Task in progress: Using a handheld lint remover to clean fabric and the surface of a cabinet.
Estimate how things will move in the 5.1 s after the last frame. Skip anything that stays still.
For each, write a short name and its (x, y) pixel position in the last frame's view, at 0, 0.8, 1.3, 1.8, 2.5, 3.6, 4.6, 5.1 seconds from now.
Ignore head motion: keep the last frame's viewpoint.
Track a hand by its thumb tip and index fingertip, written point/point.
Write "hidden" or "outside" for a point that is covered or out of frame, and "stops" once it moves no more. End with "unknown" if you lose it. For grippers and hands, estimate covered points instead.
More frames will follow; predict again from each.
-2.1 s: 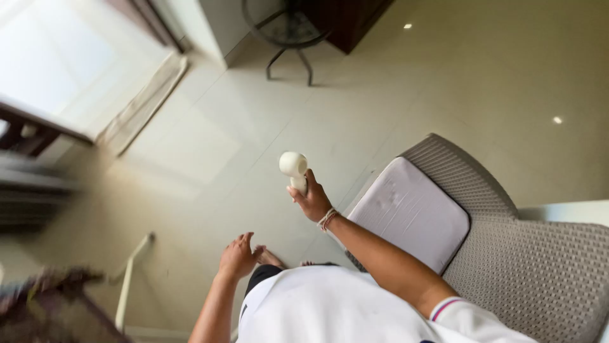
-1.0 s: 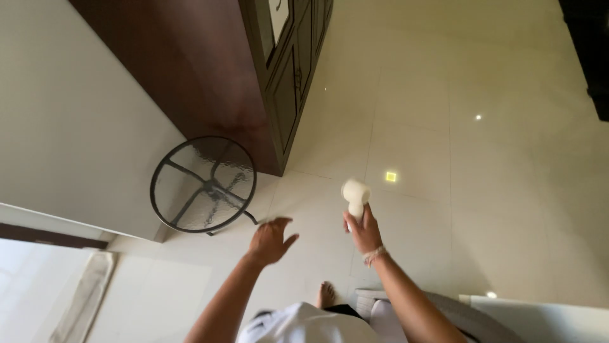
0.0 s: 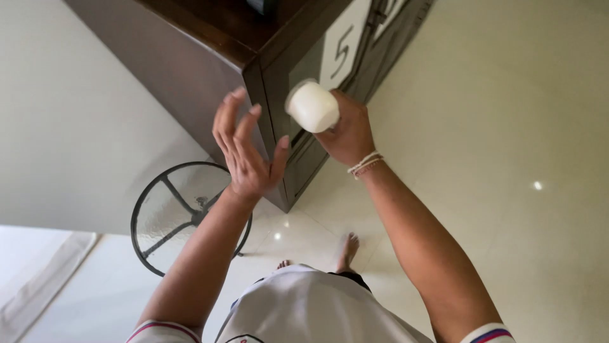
white handheld lint remover: (315, 109) (213, 131) (210, 140) (214, 132) (217, 122) (256, 87) (294, 55) (305, 41)
left hand: (284, 136)/(258, 110) (210, 171)/(142, 122) (210, 168)/(141, 128) (199, 174)/(118, 143) (204, 154)/(117, 137) (234, 124)/(156, 112) (261, 106)/(201, 81) (264, 106)/(201, 79)
right hand: (309, 122)/(314, 103) (236, 137)/(231, 105) (226, 145)/(230, 113) (222, 143)/(236, 116) (231, 140)/(235, 104) (259, 106)/(269, 75) (284, 75)/(295, 57) (295, 61)/(308, 53)

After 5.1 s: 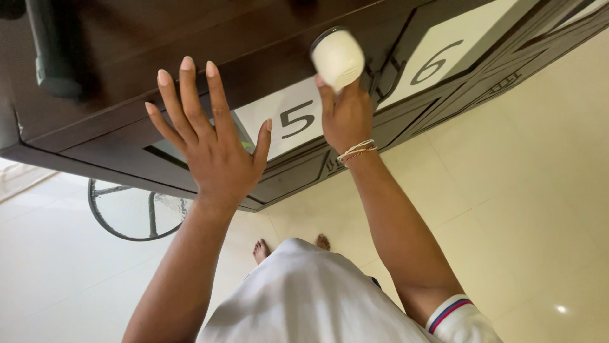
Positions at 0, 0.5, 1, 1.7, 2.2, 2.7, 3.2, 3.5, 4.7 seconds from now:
white handheld lint remover: (339, 63) (374, 47) (373, 50) (378, 67) (389, 68) (397, 63) (398, 77) (397, 75) (400, 85)
left hand: (266, 119)/(206, 70) (289, 114)/(242, 63) (319, 118)/(286, 56) (525, 247)/outside (502, 261)/(560, 120) (398, 122)/(403, 76) (382, 112)/(386, 84) (381, 110)/(388, 76) (393, 89)/(397, 65)
right hand: (321, 79)/(338, 74) (353, 59)/(361, 57) (355, 60)/(361, 58) (356, 77)/(366, 72) (369, 75)/(378, 68) (368, 76)/(369, 81) (381, 81)/(377, 83) (381, 76)/(378, 82) (388, 84)/(383, 86)

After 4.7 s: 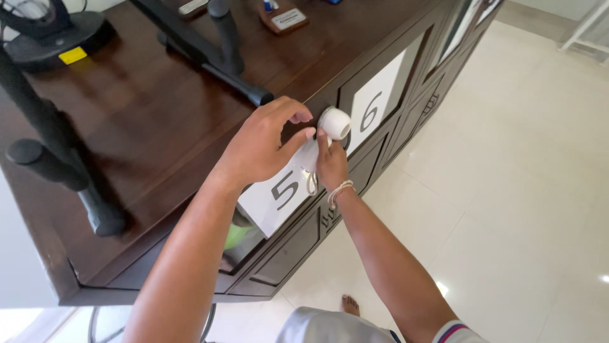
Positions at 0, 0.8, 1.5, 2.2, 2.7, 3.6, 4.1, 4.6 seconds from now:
white handheld lint remover: (332, 127) (311, 142) (303, 168) (302, 147) (283, 153) (258, 179) (250, 186) (233, 205)
left hand: (310, 136)/(306, 120) (284, 152)/(281, 137) (280, 166)/(273, 149) (278, 168)/(268, 147) (230, 181)/(203, 156) (209, 200)/(174, 180) (201, 208)/(178, 185) (169, 241)/(161, 214)
right hand: (321, 130)/(321, 132) (296, 152)/(299, 154) (292, 177)/(297, 168) (290, 157)/(293, 152) (270, 165)/(278, 153) (249, 193)/(263, 178) (248, 200)/(257, 180) (239, 218)/(244, 196)

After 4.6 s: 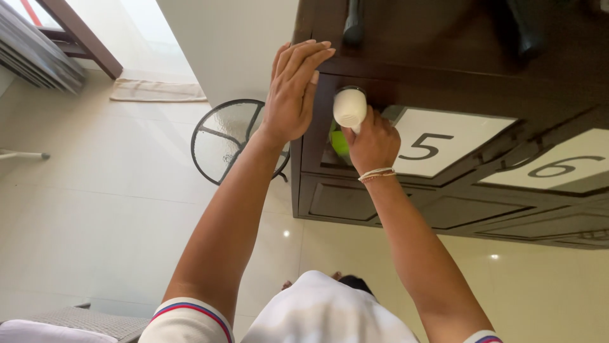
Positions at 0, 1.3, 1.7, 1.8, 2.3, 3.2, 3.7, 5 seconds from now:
white handheld lint remover: (350, 111) (312, 106) (313, 104) (313, 108) (315, 111) (314, 108) (314, 117) (319, 130)
left hand: (314, 72)/(329, 48) (304, 84)/(308, 59) (311, 83)/(311, 59) (313, 84)/(312, 59) (318, 84)/(313, 56) (326, 99)/(313, 54) (319, 101)/(313, 52) (313, 105)/(312, 57)
right hand: (344, 124)/(364, 111) (306, 121)/(337, 113) (312, 122)/(333, 107) (314, 125)/(332, 108) (318, 127)/(334, 109) (318, 125)/(333, 110) (319, 133)/(331, 118) (327, 143)/(340, 131)

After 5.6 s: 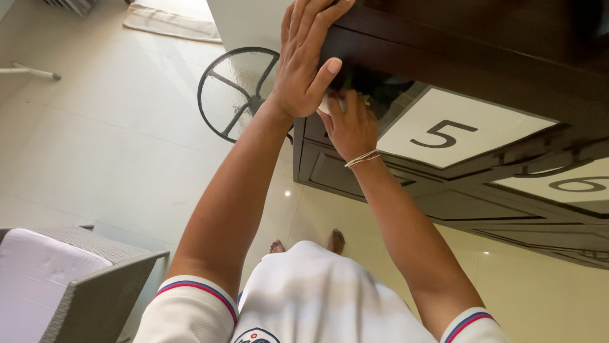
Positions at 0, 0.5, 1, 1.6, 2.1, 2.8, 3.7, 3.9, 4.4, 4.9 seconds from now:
white handheld lint remover: (324, 103) (330, 102) (318, 104) (297, 100) (313, 107) (299, 108) (294, 132) (299, 136) (311, 144) (333, 153)
left hand: (339, 59)/outside (345, 55)/(336, 10) (287, 92)/(283, 63) (270, 90)/(282, 72) (269, 92)/(278, 74) (275, 99)/(279, 80) (290, 129)/(278, 109) (296, 134)/(277, 113) (301, 145)/(285, 125) (364, 149)/(353, 135)
right hand: (320, 108)/(332, 97) (330, 111)/(345, 103) (327, 120)/(338, 107) (308, 114)/(317, 99) (324, 123)/(335, 109) (305, 121)/(325, 109) (300, 142)/(319, 137) (306, 144)/(323, 138) (317, 153)/(333, 145) (344, 160)/(356, 151)

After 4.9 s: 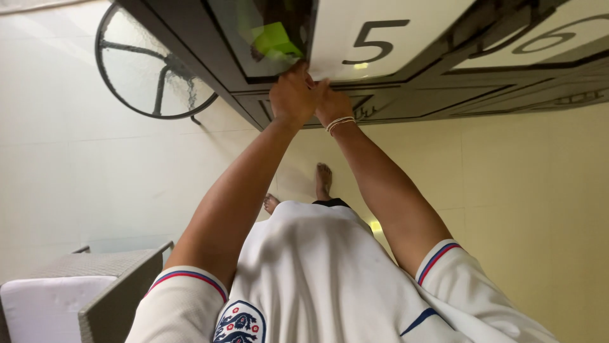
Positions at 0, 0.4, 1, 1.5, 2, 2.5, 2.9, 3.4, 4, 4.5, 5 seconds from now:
white handheld lint remover: (295, 98) (318, 99) (347, 97) (344, 94) (343, 96) (346, 95) (334, 101) (345, 94) (358, 99) (368, 103) (376, 99)
left hand: (328, 83)/(309, 70) (318, 67)/(306, 76) (326, 65)/(312, 73) (327, 66)/(313, 75) (328, 67)/(313, 75) (329, 66)/(312, 73) (327, 67)/(306, 80) (340, 85)/(336, 73) (356, 107)/(356, 87) (360, 110)/(361, 90) (366, 111)/(369, 90)
right hand: (312, 101)/(322, 84) (320, 109)/(333, 92) (354, 107)/(371, 99) (349, 105)/(365, 102) (346, 109)/(362, 106) (350, 107)/(366, 105) (343, 111)/(355, 98) (352, 104)/(367, 87) (365, 110)/(381, 91) (376, 113)/(387, 96) (373, 110)/(383, 100)

